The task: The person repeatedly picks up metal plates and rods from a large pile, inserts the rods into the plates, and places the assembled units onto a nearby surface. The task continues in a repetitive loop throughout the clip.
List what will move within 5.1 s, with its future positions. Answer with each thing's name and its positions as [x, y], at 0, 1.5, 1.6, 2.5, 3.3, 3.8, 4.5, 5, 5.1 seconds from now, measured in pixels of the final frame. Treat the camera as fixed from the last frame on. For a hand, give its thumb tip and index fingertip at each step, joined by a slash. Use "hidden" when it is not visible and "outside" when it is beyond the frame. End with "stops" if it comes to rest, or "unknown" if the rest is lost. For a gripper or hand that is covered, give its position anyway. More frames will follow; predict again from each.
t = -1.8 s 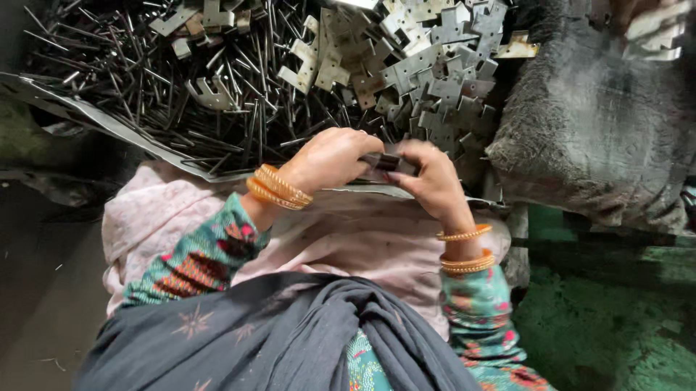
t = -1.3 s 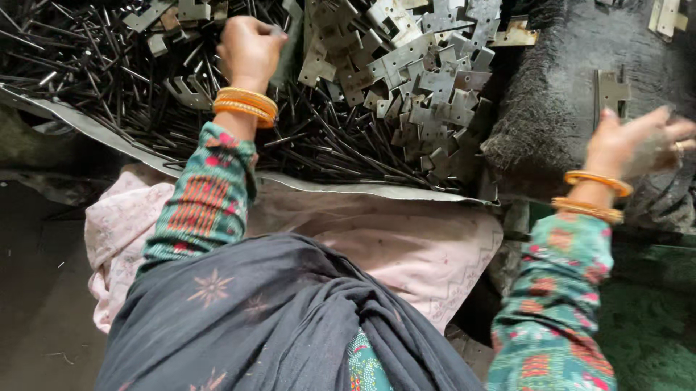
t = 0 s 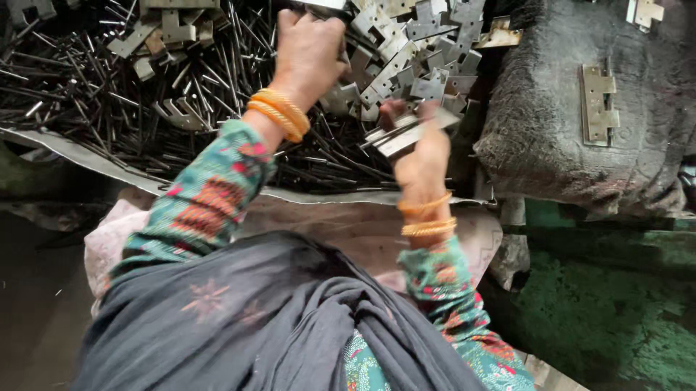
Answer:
tarnished hinge plate: [409, 130] [584, 96] stops
metal hinge plates with rod: hidden hidden hidden hidden [325, 140] [296, 131] outside [654, 130] [654, 130]
notched hinge plate: hidden hidden hidden hidden hidden hidden outside [326, 100] [369, 150]
right hand: [428, 105]/[412, 102] [585, 104]/[646, 100] [547, 102]/[599, 91] [323, 100]/[322, 87] [362, 116]/[337, 111] [321, 111]/[320, 96] [654, 133]/[664, 129] [651, 82]/outside [508, 96]/[513, 84]

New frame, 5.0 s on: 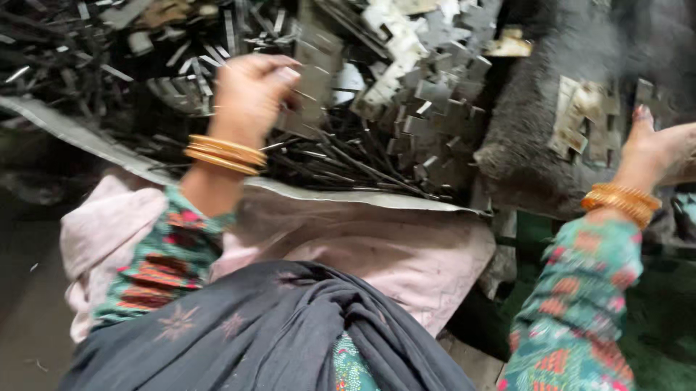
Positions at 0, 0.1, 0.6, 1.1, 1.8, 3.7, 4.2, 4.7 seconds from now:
notched hinge plate: [311, 85] [349, 138] [306, 85] [457, 116] [346, 144] [617, 91] hidden hidden
shiny hinge plate: hidden hidden hidden [323, 59] [270, 85] [619, 91] hidden hidden
notched hinge plate: hidden hidden hidden hidden hidden [373, 138] [313, 90] [421, 135]
left hand: [294, 74]/[297, 69] [339, 130]/[345, 122] [211, 106]/[212, 100] [311, 75]/[297, 72] [248, 46]/[246, 43] [331, 147]/[341, 143] [232, 103]/[242, 103] [347, 51]/[342, 47]
right hand: [629, 108]/[688, 113] [493, 106]/[499, 97] [306, 99]/[323, 100] [474, 92]/[465, 91] [353, 120]/[341, 112] [423, 139]/[407, 128] [322, 107]/[329, 103] [429, 119]/[422, 112]

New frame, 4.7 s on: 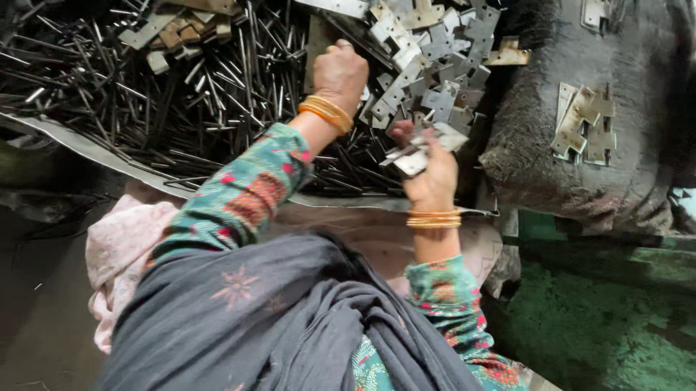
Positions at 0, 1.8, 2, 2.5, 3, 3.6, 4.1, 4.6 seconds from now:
notched hinge plate: [426, 149] [656, 70] [651, 75] [627, 98] [627, 98] hidden hidden hidden
notched hinge plate: hidden [260, 36] [316, 76] [326, 95] [332, 95] [418, 182] [426, 172] [404, 165]
left hand: [348, 64]/[343, 60] [181, 64]/[177, 45] [251, 119]/[254, 98] [279, 167]/[279, 155] [297, 55]/[297, 52] [327, 75]/[321, 78] [384, 63]/[379, 55] [395, 152]/[388, 123]
right hand: [433, 131]/[426, 124] [654, 79]/[676, 89] [617, 75]/[629, 78] [357, 108]/[360, 101] [349, 105]/[353, 107] [422, 167]/[413, 159] [421, 158]/[420, 141] [415, 144]/[393, 133]

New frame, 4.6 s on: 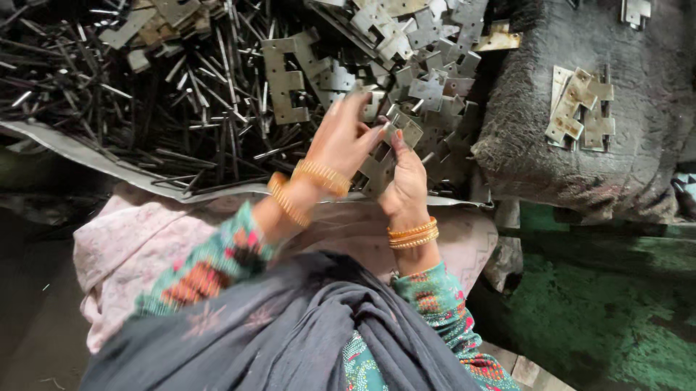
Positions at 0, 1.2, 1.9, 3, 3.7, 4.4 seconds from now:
notched hinge plate: [389, 148] [631, 67] hidden hidden hidden hidden
notched hinge plate: [285, 80] [342, 129] [359, 79] [352, 156] [378, 170] [627, 88]
shiny hinge plate: hidden hidden hidden [328, 100] [377, 165] [634, 85]
left hand: [384, 139]/[376, 110] [339, 97]/[330, 99] [277, 53]/[275, 55] [310, 110]/[305, 89] [362, 151]/[366, 141] [271, 57]/[262, 44]
right hand: [404, 130]/[382, 121] [390, 145]/[412, 92] [377, 67]/[373, 58] [375, 136]/[355, 125] [388, 174]/[391, 154] [555, 96]/[568, 74]

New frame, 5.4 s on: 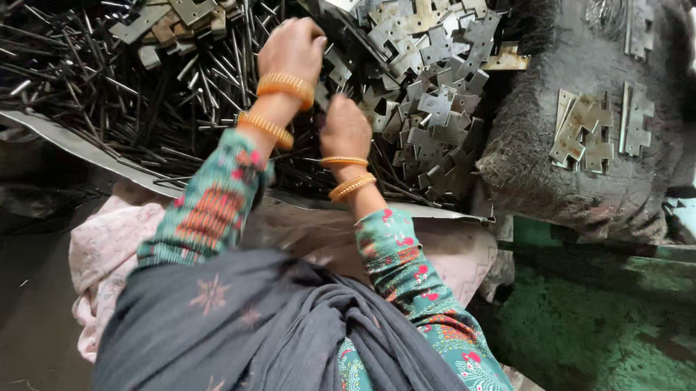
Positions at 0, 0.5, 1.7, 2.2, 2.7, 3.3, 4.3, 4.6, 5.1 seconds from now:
notched hinge plate: [416, 101] [462, 114] [273, 156] [458, 155] [640, 115] [640, 115] hidden hidden hidden
notched hinge plate: hidden hidden hidden hidden hidden [324, 78] [420, 162] [355, 169] [285, 178]
grey hinge plate: hidden hidden hidden hidden hidden hidden [398, 41] [358, 156] [287, 174]
left hand: [317, 43]/[311, 32] [322, 56]/[334, 50] [255, 168]/[262, 155] [242, 44]/[235, 17] [273, 51]/[280, 29] [223, 111]/[225, 100] [378, 44]/[373, 36] [354, 135]/[354, 121] [291, 161]/[291, 152]
right hand: [323, 109]/[335, 102] [466, 92]/[455, 89] [287, 151]/[297, 112] [464, 181]/[470, 173] [641, 106]/outside [344, 95]/[346, 94] [411, 145]/[406, 129] [386, 135]/[350, 126] [317, 152]/[322, 122]

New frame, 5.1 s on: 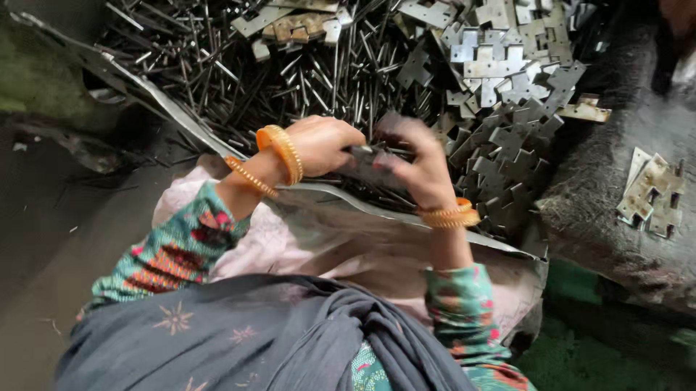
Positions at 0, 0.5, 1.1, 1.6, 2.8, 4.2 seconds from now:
notched hinge plate: [372, 163] outside outside outside outside hidden
grey hinge plate: [372, 161] outside outside outside outside hidden
notched hinge plate: hidden outside [440, 188] [472, 137] [510, 183] [512, 181]
left hand: [354, 157]/[353, 149] [320, 12]/[331, 6] [417, 143]/[422, 136] [391, 75]/[393, 56] [463, 68]/[466, 58] [422, 170]/[416, 155]
right hand: [383, 151]/[393, 124] outside [445, 163]/[426, 159] [513, 110]/[492, 92] [510, 161]/[501, 149] [511, 205]/[516, 193]

